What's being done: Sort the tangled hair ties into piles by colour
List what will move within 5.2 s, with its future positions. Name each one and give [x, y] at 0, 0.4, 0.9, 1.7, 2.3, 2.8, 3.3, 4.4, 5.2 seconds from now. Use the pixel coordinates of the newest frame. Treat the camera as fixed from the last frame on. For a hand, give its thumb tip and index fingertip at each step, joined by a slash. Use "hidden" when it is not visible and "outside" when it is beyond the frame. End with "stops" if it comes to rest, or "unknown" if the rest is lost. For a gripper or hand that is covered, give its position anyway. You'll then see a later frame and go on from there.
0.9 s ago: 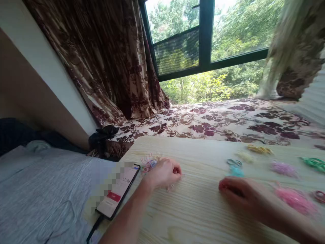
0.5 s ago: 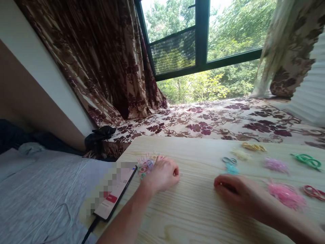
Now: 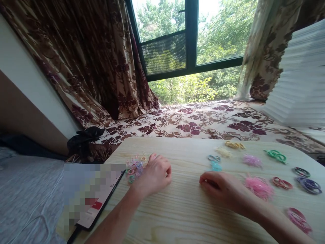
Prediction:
small purple hair tie: [170, 176] [184, 181] [191, 179] [202, 170] [256, 154] hidden hidden hidden hidden
left hand: [167, 172]/[169, 177] [182, 178]/[184, 181] [186, 179]/[189, 182] [183, 173]/[186, 176] [169, 166]/[172, 169] [162, 163]/[164, 166] [161, 165]/[164, 168] [161, 173]/[162, 177] [163, 170]/[165, 175]
right hand: [204, 182]/[202, 189] [196, 179]/[193, 184] [193, 178]/[191, 182] [204, 169]/[202, 174] [257, 153]/[254, 155] [260, 155]/[255, 157] [208, 169]/[205, 172] [201, 177]/[199, 184] [201, 177]/[199, 184]

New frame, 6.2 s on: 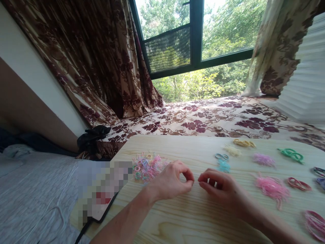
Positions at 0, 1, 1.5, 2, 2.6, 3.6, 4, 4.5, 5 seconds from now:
small pink hair tie: [196, 181] [268, 174] hidden hidden hidden hidden hidden hidden hidden
small purple hair tie: hidden hidden hidden hidden hidden hidden hidden [173, 164] [190, 177]
left hand: [191, 181]/[194, 183] [178, 167]/[184, 168] [174, 163]/[178, 165] [161, 159]/[164, 162] [163, 163]/[166, 166] [162, 160]/[165, 163] [165, 160]/[169, 162] [171, 161]/[173, 164] [188, 174]/[190, 178]
right hand: [199, 181]/[198, 186] [271, 174]/[274, 183] [267, 171]/[274, 182] unknown

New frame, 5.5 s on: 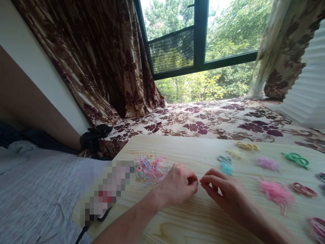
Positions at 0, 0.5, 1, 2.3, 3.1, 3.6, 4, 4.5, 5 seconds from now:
small purple hair tie: [199, 182] [202, 177] [211, 169] [274, 158] hidden hidden hidden hidden hidden
small pink hair tie: hidden hidden hidden hidden [198, 173] [200, 177] [200, 177] [201, 178] [202, 180]
left hand: [196, 181]/[198, 185] [196, 178]/[199, 183] [193, 169]/[196, 172] [190, 169]/[193, 171] [195, 172]/[197, 173] [197, 174]/[199, 177] [197, 169]/[197, 184] [196, 177]/[197, 190] [199, 177]/[201, 189]
right hand: [203, 183]/[200, 188] [205, 178]/[202, 183] [213, 169]/[210, 173] [277, 158]/[270, 158] [204, 176]/[200, 178] [204, 177]/[203, 186] [203, 178]/[203, 188] [205, 178]/[202, 185] [203, 178]/[201, 183]

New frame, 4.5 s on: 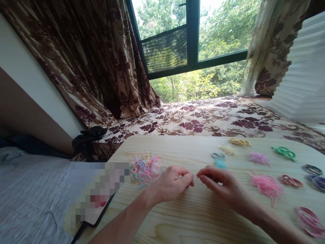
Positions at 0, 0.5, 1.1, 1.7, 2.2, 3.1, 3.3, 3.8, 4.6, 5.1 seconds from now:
small pink hair tie: [195, 176] [197, 177] [262, 174] hidden hidden hidden hidden hidden hidden hidden
left hand: [191, 176]/[192, 188] [193, 175]/[195, 187] [187, 169]/[190, 174] [184, 166]/[186, 171] [172, 162]/[174, 165] [160, 164]/[166, 163] [160, 165]/[164, 168] [158, 160]/[162, 165] [160, 163]/[163, 168] [174, 163]/[177, 168]
right hand: [199, 175]/[197, 183] [198, 176]/[195, 181] [265, 170]/[263, 179] [266, 173]/[279, 189] [233, 170]/[242, 177] [201, 184]/[202, 194] [200, 184]/[201, 193] [201, 183]/[200, 192] [201, 184]/[201, 193] [201, 182]/[200, 191]

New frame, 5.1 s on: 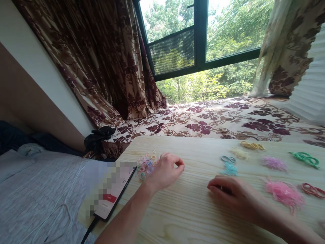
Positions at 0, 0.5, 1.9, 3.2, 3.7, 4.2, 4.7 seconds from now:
small purple hair tie: [184, 166] [202, 181] [281, 159] hidden hidden hidden hidden
small purple hair tie: hidden hidden hidden hidden hidden [193, 172] [201, 182]
left hand: [182, 165]/[184, 169] [199, 180]/[203, 185] [181, 162]/[182, 164] [168, 164]/[171, 168] [174, 164]/[177, 167] [191, 170]/[193, 171] [203, 185]/[199, 173]
right hand: [210, 185]/[209, 195] [207, 182]/[203, 182] [283, 158]/[279, 160] [213, 181]/[211, 187] [212, 182]/[211, 187] [213, 182]/[211, 188] [205, 181]/[201, 181]

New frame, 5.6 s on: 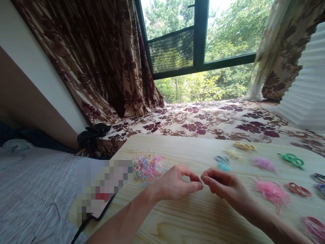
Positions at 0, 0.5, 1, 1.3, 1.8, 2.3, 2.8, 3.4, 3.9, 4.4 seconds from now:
small purple hair tie: [202, 181] [198, 180] [215, 167] [253, 154] [273, 161] hidden hidden hidden hidden hidden
small translucent hair tie: hidden hidden hidden hidden hidden hidden hidden [173, 166] [193, 181] [192, 178]
left hand: [202, 184]/[200, 185] [196, 183]/[197, 187] [183, 164]/[185, 167] [176, 159]/[178, 162] [169, 157]/[172, 159] [163, 155]/[165, 159] [168, 168]/[170, 171] [170, 167]/[173, 169] [192, 182]/[193, 183] [190, 180]/[191, 181]
right hand: [201, 176]/[205, 189] [202, 179]/[195, 178] [216, 166]/[213, 170] [254, 155]/[250, 157] [274, 161]/[270, 163] [220, 169]/[219, 170] [207, 181]/[205, 185] [207, 180]/[205, 185] [198, 182]/[191, 180] [199, 178]/[198, 187]

